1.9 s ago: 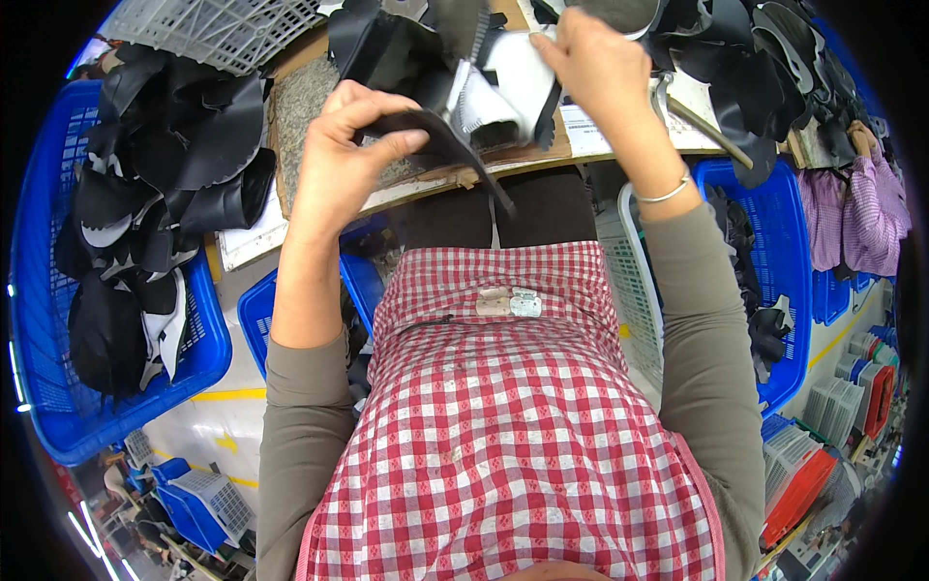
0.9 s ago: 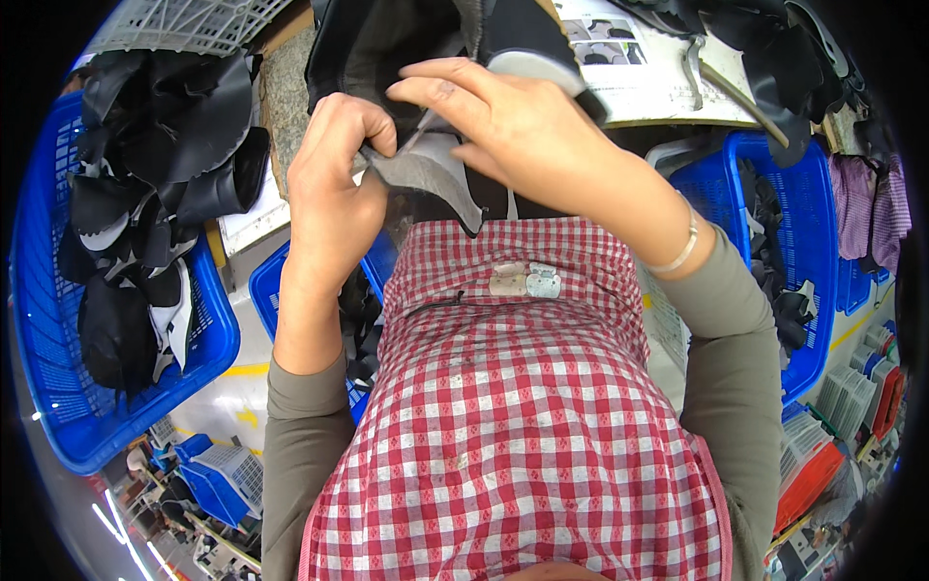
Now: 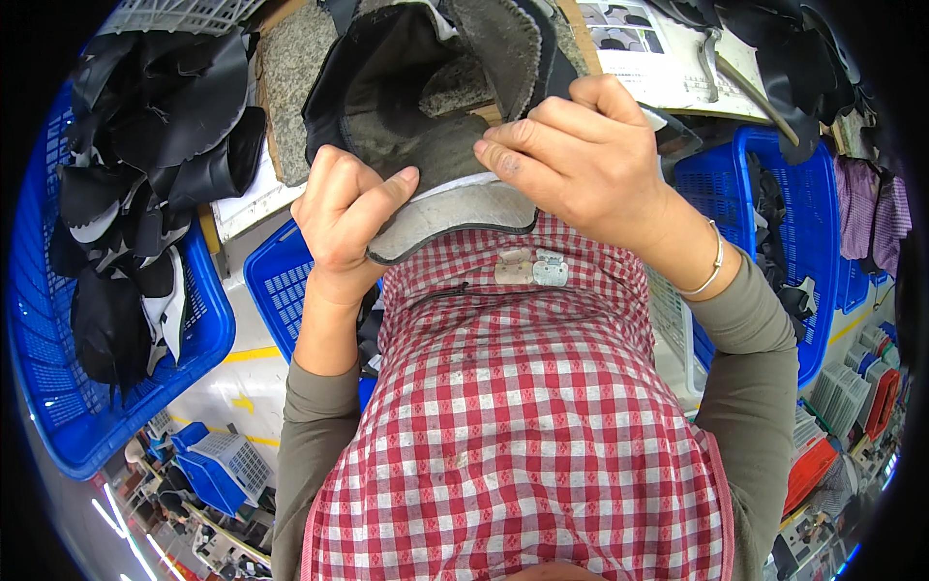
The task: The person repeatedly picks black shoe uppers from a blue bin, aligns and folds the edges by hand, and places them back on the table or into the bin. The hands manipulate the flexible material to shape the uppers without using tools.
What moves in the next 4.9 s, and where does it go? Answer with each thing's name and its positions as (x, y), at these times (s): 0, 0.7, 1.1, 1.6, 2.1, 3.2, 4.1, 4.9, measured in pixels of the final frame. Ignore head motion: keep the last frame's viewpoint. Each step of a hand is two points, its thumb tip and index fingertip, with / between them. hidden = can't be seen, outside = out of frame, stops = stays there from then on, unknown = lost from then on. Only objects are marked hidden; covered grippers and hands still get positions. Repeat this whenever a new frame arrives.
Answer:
black shoe upper with grey and white lining: (443, 123) (456, 110) (459, 84) (438, 51) (423, 73) (451, 51) (439, 112) (499, 182)
left hand: (417, 204)/(414, 175) (396, 200)/(436, 178) (413, 45)/outside (497, 116)/(548, 83) (503, 151)/(509, 128) (466, 111)/(506, 67) (410, 107)/(441, 105) (420, 184)/(439, 224)
right hand: (511, 162)/(508, 153) (525, 146)/(516, 138) (482, 43)/(486, 39) (546, 66)/(521, 56) (522, 114)/(506, 105) (530, 47)/(508, 33) (466, 79)/(470, 80) (546, 234)/(556, 231)

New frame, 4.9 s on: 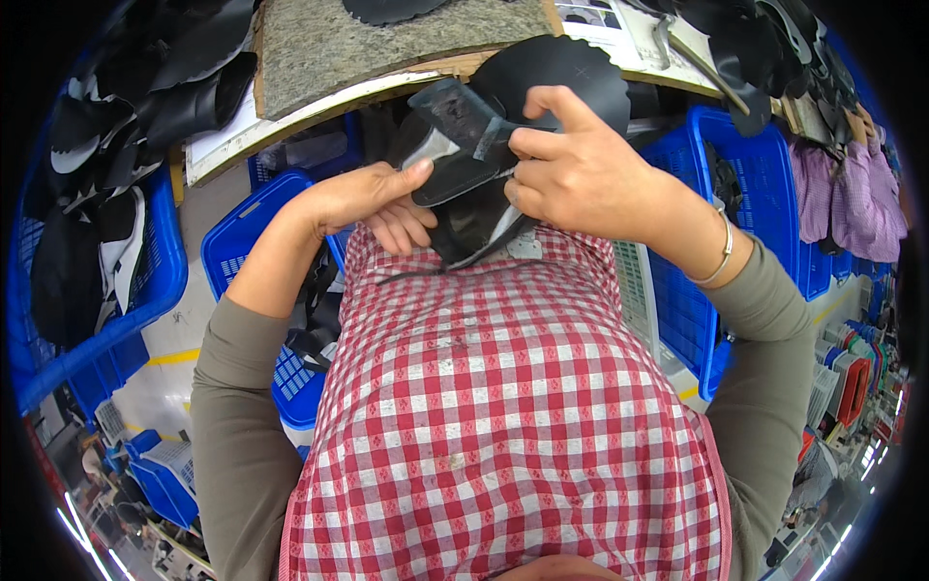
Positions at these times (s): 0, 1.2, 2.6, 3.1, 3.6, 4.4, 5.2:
black shoe upper with grey and white lining: (493, 145) (529, 176) (499, 185) (541, 209) (532, 205) (522, 206) (520, 207)
left hand: (411, 144)/(422, 198) (513, 196)/(528, 181) (485, 156)/(480, 152) (515, 182)/(528, 177) (527, 175)/(530, 181) (498, 185)/(490, 166) (504, 185)/(495, 167)
right hand: (541, 195)/(553, 190) (538, 198)/(557, 200) (493, 177)/(508, 159) (569, 227)/(565, 214) (544, 220)/(542, 206) (519, 205)/(523, 184) (520, 187)/(545, 194)

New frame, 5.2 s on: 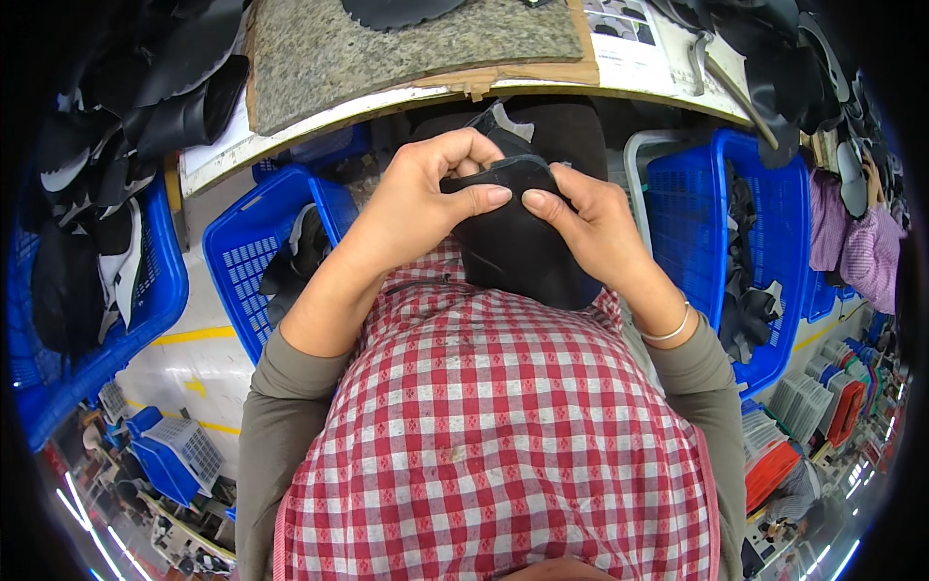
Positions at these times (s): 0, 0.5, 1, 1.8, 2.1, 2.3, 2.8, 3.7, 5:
black shoe upper with grey and white lining: (523, 218) (541, 223) (537, 221) (544, 223) (542, 215) (518, 202) (421, 190) (526, 177) (486, 184)
left hand: (507, 198)/(499, 178) (530, 173)/(525, 158) (517, 203)/(510, 151) (517, 198)/(496, 172) (504, 189)/(494, 176) (438, 142)/(431, 124) (353, 73)/(349, 112) (461, 208)/(503, 182) (447, 230)/(460, 211)
right hand: (524, 197)/(548, 203) (530, 187)/(539, 188) (526, 163)/(516, 166) (527, 165)/(535, 168) (535, 214)/(550, 201) (559, 196)/(573, 186) (595, 108)/(509, 36) (598, 162)/(598, 155) (589, 236)/(589, 212)

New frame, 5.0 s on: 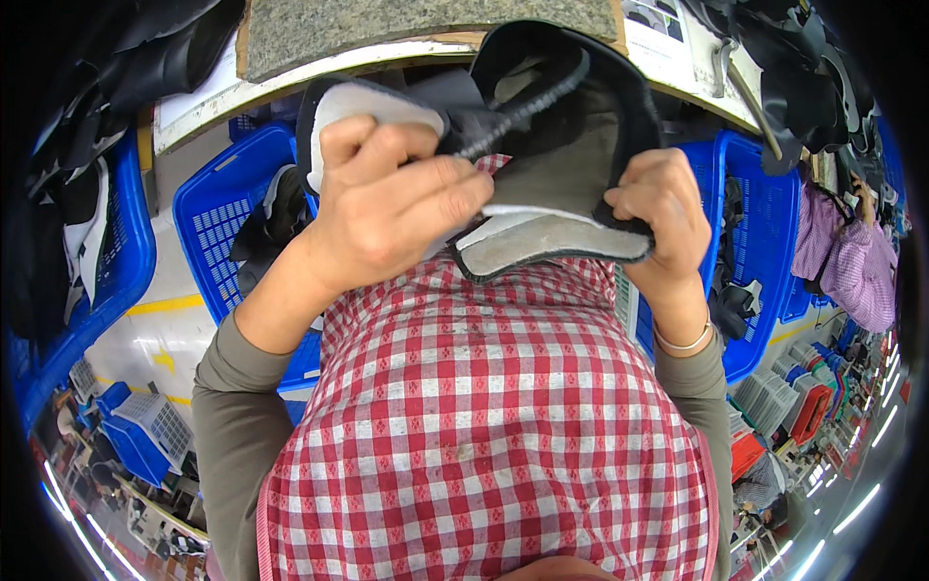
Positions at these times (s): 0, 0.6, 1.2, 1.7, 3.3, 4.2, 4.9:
black shoe upper with grey and white lining: (508, 153) (518, 172) (524, 150) (509, 152) (488, 148) (516, 161) (529, 149)
left hand: (458, 200)/(476, 179) (492, 244)/(507, 223) (511, 120)/(542, 59) (498, 136)/(498, 116) (459, 220)/(483, 212) (535, 117)/(533, 123) (552, 133)/(555, 128)
right hand: (608, 221)/(617, 197) (590, 226)/(596, 209) (565, 201)/(562, 191) (581, 144)/(601, 130) (499, 169)/(506, 149) (588, 124)/(600, 100) (653, 96)/(665, 95)

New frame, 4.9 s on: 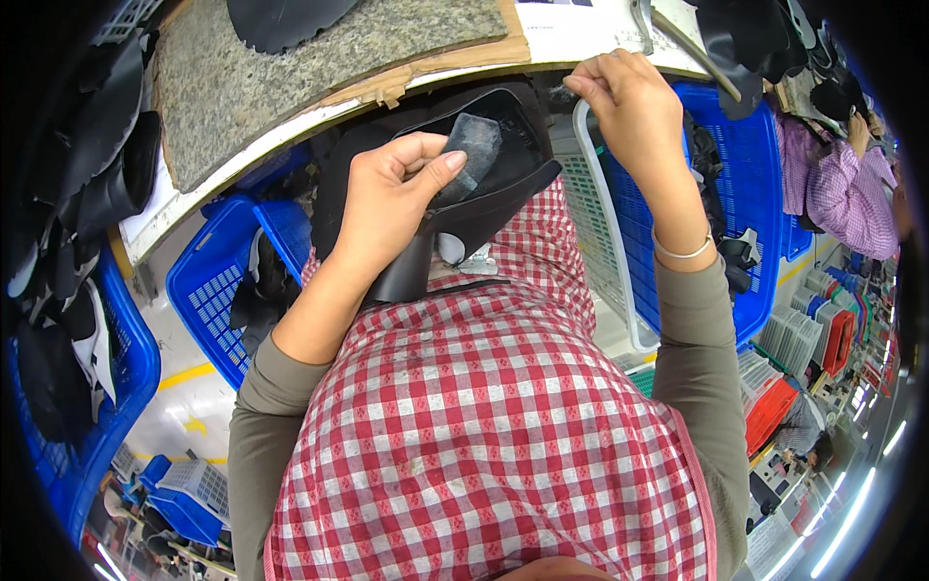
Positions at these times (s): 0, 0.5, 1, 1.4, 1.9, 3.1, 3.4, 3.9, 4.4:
black shoe upper with grey and white lining: (443, 182) (461, 199) (452, 186) (449, 185) (445, 196) (440, 183) (430, 184) (427, 178) (422, 193)
left hand: (460, 158)/(465, 150) (443, 168)/(445, 145) (422, 154)/(427, 143) (425, 150)/(430, 144) (420, 154)/(423, 146) (402, 175)/(405, 164) (386, 180)/(389, 184) (399, 200)/(409, 180) (416, 194)/(425, 176)
right hand: (563, 80)/(577, 74) (523, 132)/(534, 123) (547, 273)/(540, 269) (600, 213)/(612, 192) (428, 216)/(436, 169) (434, 219)/(448, 204) (423, 226)/(431, 220) (452, 207)/(457, 187) (451, 194)/(464, 170)

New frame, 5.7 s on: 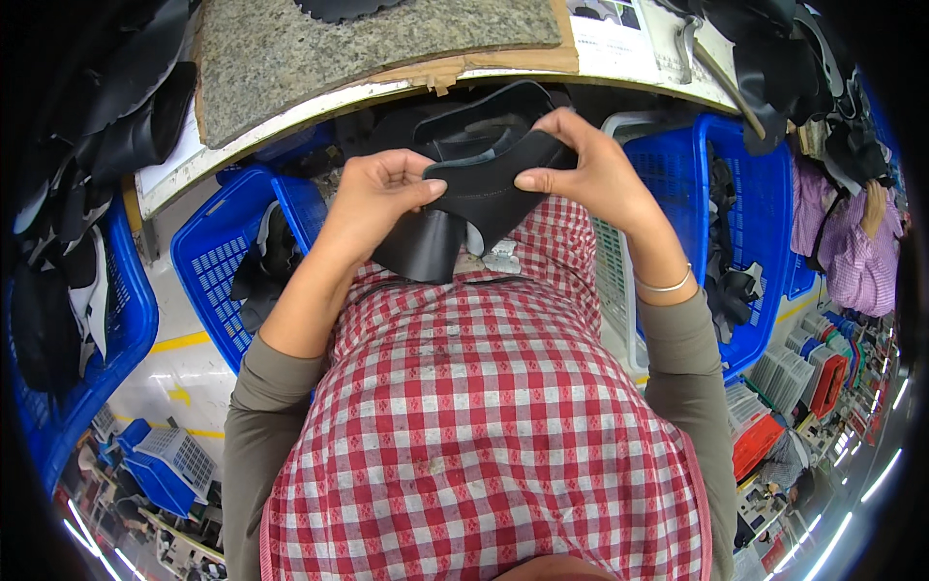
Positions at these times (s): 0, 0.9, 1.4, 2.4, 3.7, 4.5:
black shoe upper with grey and white lining: (464, 177) (466, 174) (466, 177) (476, 174) (454, 172) (325, 42)
left hand: (447, 187)/(447, 179) (478, 190)/(482, 176) (473, 162)/(483, 152) (471, 177)/(484, 159) (497, 178)/(482, 164) (287, 99)/(272, 24)
right hand: (508, 180)/(521, 137) (496, 185)/(511, 146) (508, 169)/(526, 161) (502, 169)/(515, 153) (519, 169)/(529, 174) (382, 136)/(357, 82)

